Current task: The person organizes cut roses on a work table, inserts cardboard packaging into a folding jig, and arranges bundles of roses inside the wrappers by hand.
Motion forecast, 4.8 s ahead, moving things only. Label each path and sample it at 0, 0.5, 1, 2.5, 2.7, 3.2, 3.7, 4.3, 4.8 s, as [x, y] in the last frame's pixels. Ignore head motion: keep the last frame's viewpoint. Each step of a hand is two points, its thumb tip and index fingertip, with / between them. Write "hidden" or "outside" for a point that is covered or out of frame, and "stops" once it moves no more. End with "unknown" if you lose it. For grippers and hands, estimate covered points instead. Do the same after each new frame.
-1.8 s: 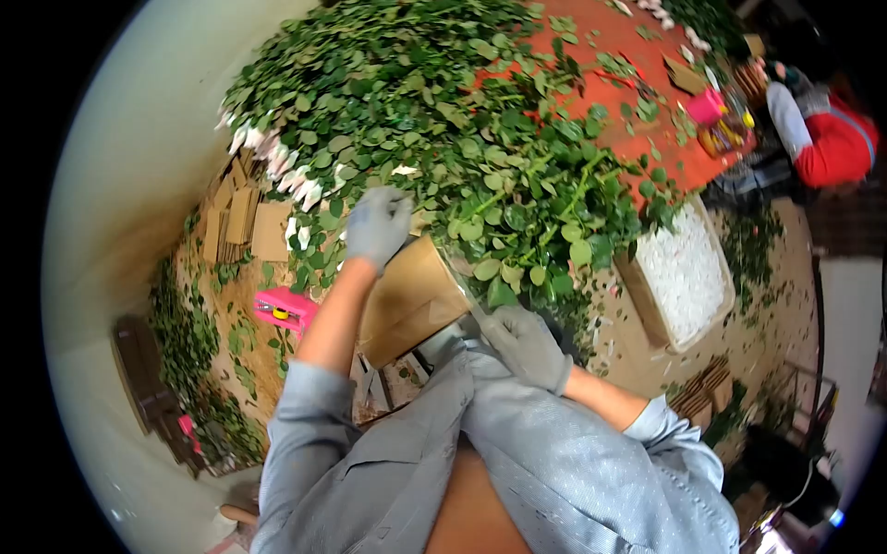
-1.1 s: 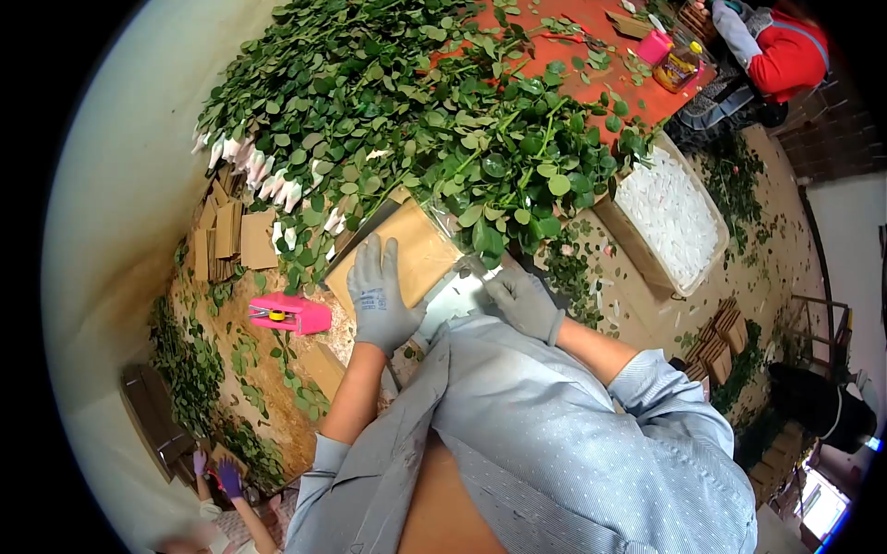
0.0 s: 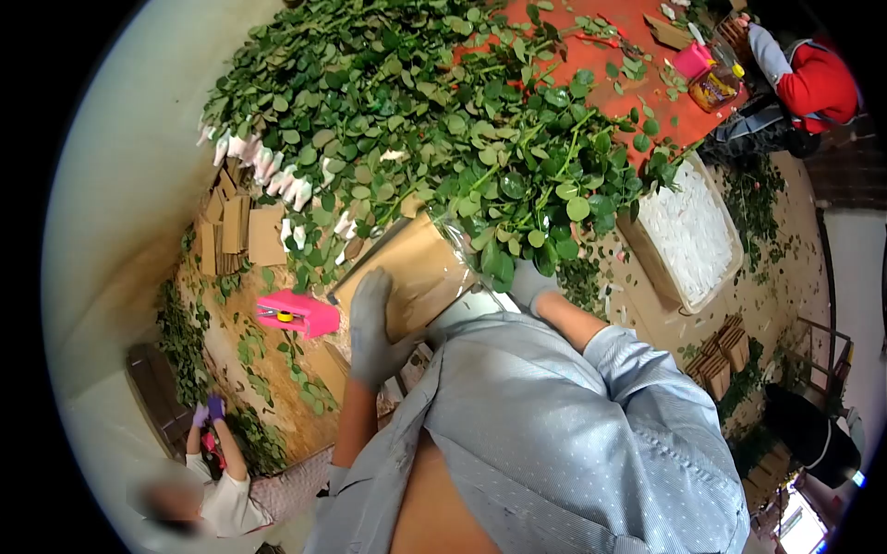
cardboard-wrapped rose bouquet: [446, 253] [473, 205] [473, 164] [664, 372] [668, 378] [681, 380] [679, 362] [705, 387] [717, 370]
left hand: [419, 328]/[385, 278] [395, 333]/[366, 313] [376, 340]/[356, 314] [735, 464]/[743, 412] [739, 442]/[742, 409] [750, 420]/[756, 401] [759, 397]/[763, 382] [703, 376]/[689, 378] [696, 392]/[685, 390]
right hand: [499, 271]/[508, 266] [491, 256]/[470, 250] [482, 242]/[475, 237] [712, 417]/[711, 396] [714, 419]/[714, 400] [722, 420]/[725, 400] [733, 411]/[735, 391] [718, 419]/[728, 415] [688, 406]/[687, 407]

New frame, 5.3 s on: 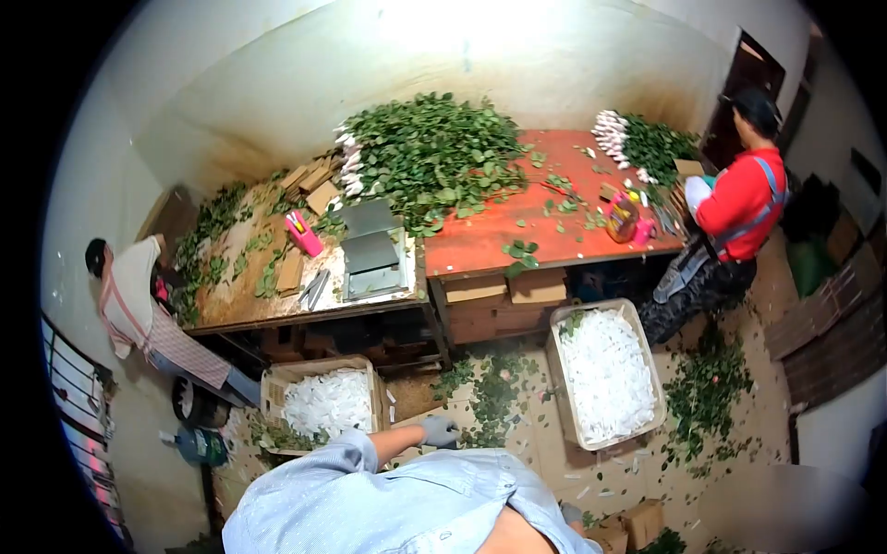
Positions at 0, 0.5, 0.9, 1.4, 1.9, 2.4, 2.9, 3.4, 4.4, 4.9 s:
bunch of loose leafy roses: [430, 157] [430, 157] [430, 157] [430, 157] [422, 151] [422, 153] [410, 141] [425, 173] [414, 156] [425, 171]
left hand: [461, 437]/[457, 433] [331, 263]/[332, 234] [350, 165]/[346, 137] [365, 173]/[371, 164] [411, 213]/[424, 186] [419, 201]/[430, 183] [401, 159]/[410, 158] [387, 131]/[387, 115] [383, 172]/[383, 156] [399, 109]/[395, 91]
right hand: [552, 508]/[558, 508] [492, 390]/[500, 393] [446, 296]/[450, 291] [460, 227]/[475, 219] stops

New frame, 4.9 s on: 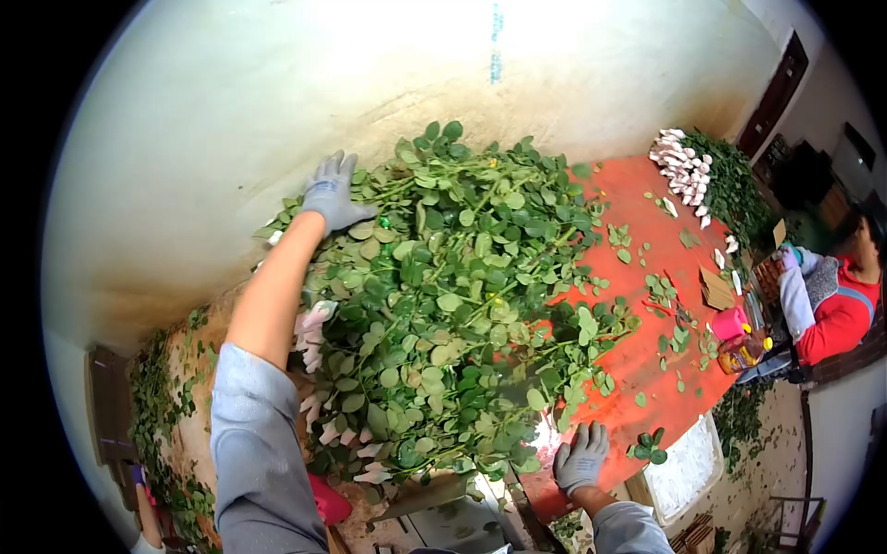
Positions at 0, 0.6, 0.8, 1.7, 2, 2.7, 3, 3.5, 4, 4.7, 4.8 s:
bunch of loose leafy roses: [443, 298] [445, 304] [444, 311] [457, 305] [466, 309] [475, 318] [461, 306] [486, 312] [478, 316] [473, 321] [462, 322]
left hand: [372, 203]/[348, 154] [426, 333]/[395, 310] [460, 434]/[450, 380] [373, 274]/[368, 235] [369, 319]/[368, 263] [412, 437]/[426, 392] [393, 309]/[374, 234] [440, 397]/[437, 344] [421, 400]/[427, 364] [419, 396]/[433, 356] [419, 403]/[429, 351]

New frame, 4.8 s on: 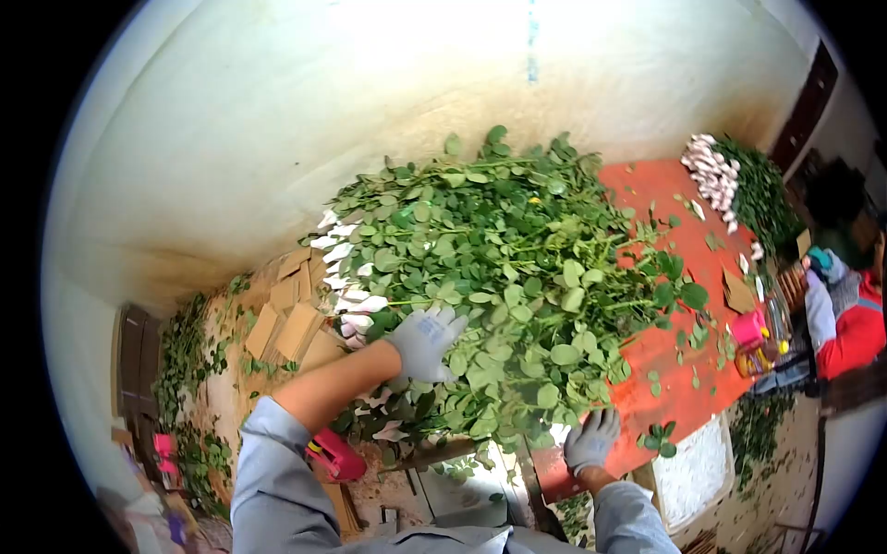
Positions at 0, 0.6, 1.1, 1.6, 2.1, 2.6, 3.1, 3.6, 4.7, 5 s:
bunch of loose leafy roses: [492, 291] [499, 285] [496, 287] [500, 266] [490, 286] [498, 291] [500, 286] [502, 286] [515, 287] [504, 289]
left hand: [445, 357]/[459, 310] [394, 212]/[394, 161] [396, 218]/[391, 205] [411, 217]/[417, 199] [420, 201]/[422, 194] [404, 222]/[404, 200] [410, 213]/[404, 203] [420, 323]/[421, 313] [448, 299]/[456, 269] [462, 277]/[462, 229]

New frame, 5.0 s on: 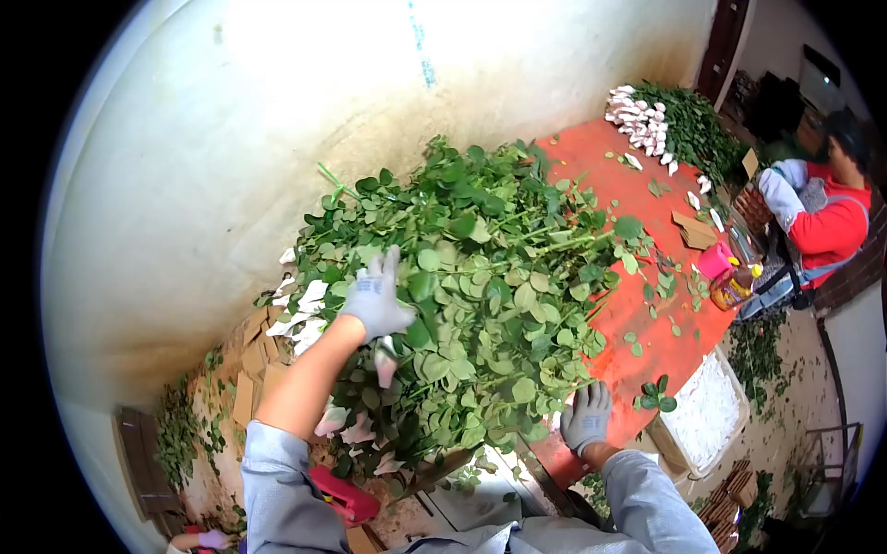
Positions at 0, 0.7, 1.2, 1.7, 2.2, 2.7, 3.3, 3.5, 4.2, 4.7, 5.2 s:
bunch of loose leafy roses: [450, 298] [462, 299] [462, 295] [402, 507] stops
left hand: [403, 300]/[390, 253] [382, 309]/[375, 245] [366, 268]/[351, 230] [328, 354]/[300, 307] outside/[573, 552] outside outside outside outside outside outside
right hand: [568, 409]/[583, 386] [569, 408]/[585, 386] [568, 408]/[585, 385] [570, 408]/[585, 386] [574, 421]/[580, 397] [657, 390]/[662, 375] [542, 551]/[529, 545] [492, 552]/[483, 544] [479, 525]/[468, 516] outside outside

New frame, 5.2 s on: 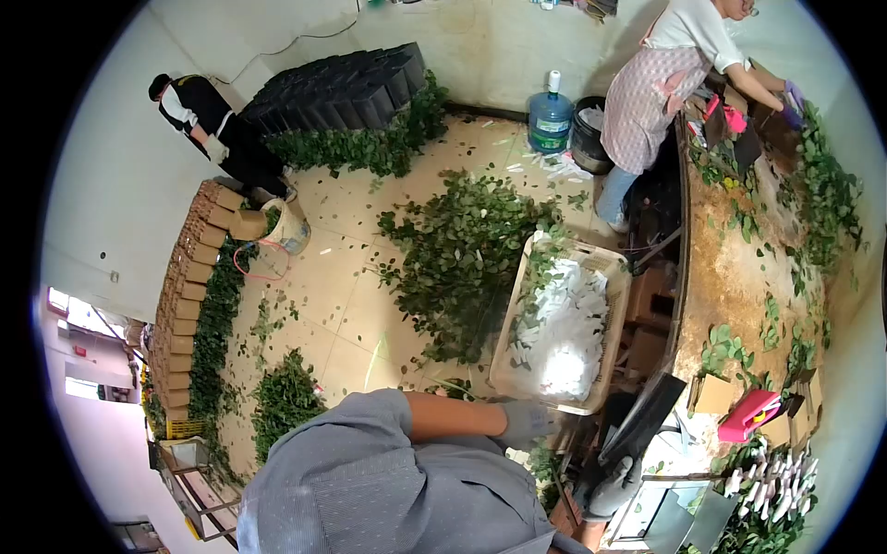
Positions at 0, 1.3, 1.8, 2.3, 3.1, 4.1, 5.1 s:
black wrapping sheet: [642, 427] [510, 531] [552, 530] [600, 518] outside outside [718, 520]
left hand: [531, 445]/[557, 426] [495, 483]/[510, 475] [512, 508]/[521, 493] [586, 488]/[585, 477] outside outside [682, 494]/[682, 497]
right hand: [631, 459]/[630, 453] outside outside outside outside outside [732, 536]/[759, 527]

